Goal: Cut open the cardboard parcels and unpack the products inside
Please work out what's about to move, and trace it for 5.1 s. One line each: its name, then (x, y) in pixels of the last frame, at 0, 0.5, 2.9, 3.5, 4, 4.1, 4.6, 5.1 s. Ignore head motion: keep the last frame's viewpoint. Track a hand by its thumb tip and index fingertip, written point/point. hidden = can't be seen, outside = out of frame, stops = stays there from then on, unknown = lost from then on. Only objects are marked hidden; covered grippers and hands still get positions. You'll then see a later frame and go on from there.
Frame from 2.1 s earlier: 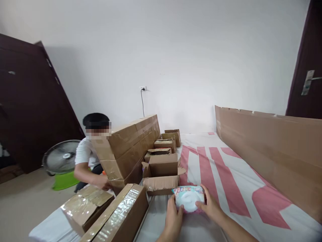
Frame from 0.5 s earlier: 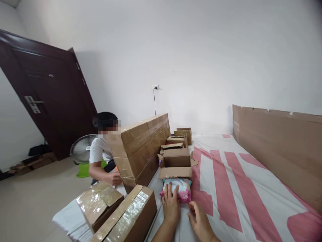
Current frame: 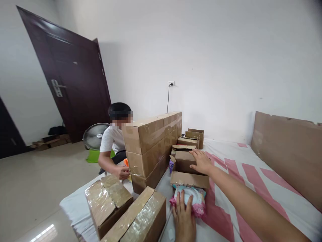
pink and blue wet wipes pack: (189, 200) (190, 201) (180, 175) stops
open empty cardboard box: (190, 171) (189, 172) (186, 156) stops
wide taped cardboard parcel: (140, 220) (140, 220) (140, 220) (196, 231) outside stops
narrow taped cardboard parcel: (108, 200) (108, 200) (108, 200) (108, 200) (109, 210) (106, 212) outside (136, 229)
left hand: (185, 217)/(191, 195) (187, 209)/(193, 198) outside outside/(153, 224) (118, 219)/(112, 201) (107, 221)/(106, 206) outside outside
right hand: (190, 164)/(189, 153) (184, 160)/(185, 157) outside outside outside outside outside outside

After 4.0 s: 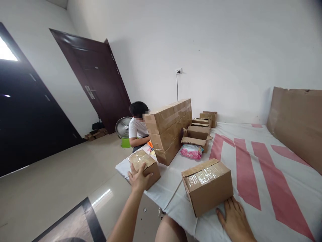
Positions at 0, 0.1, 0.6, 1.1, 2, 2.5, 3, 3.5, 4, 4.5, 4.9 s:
wide taped cardboard parcel: (207, 186) (207, 186) (207, 186) (207, 186) (232, 217) (237, 222) (235, 213) (235, 213) (235, 214) (235, 214) (232, 214)
narrow taped cardboard parcel: (144, 168) (143, 169) (159, 187) (162, 178) stops
green utility knife: hidden hidden outside outside outside outside (270, 232) (228, 190) (236, 195) (298, 225) outside
left hand: (151, 172)/(145, 163) (145, 173)/(142, 166) (147, 199)/(151, 188) (191, 203)/(188, 186) (215, 218)/(211, 201) (216, 217)/(206, 179) (208, 190)/(209, 189) (210, 188)/(210, 191) (209, 189)/(211, 193) (209, 188)/(212, 193) (205, 195)/(207, 208)
right hand: (219, 209)/(222, 198) (219, 209)/(223, 198) (218, 208)/(221, 197) outside/(225, 232) outside unknown

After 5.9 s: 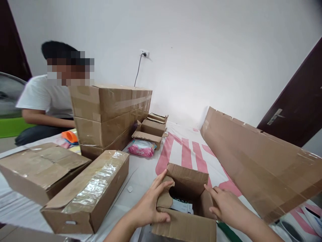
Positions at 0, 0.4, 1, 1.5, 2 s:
small green and white carton: (182, 206) (182, 206) (182, 206) (171, 201) (176, 201)
left hand: (171, 224)/(173, 183) (170, 226)/(169, 177) (166, 228)/(160, 170) (166, 221)/(151, 169) (161, 222)/(156, 169)
right hand: (212, 207)/(204, 187) (204, 193)/(204, 191) (179, 209)/(168, 191) (175, 208)/(166, 194) (187, 208)/(183, 198)

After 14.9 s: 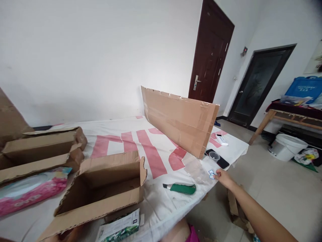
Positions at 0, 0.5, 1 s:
right hand: (213, 173)/(215, 173) (214, 168)/(215, 168) (220, 167)/(219, 169)

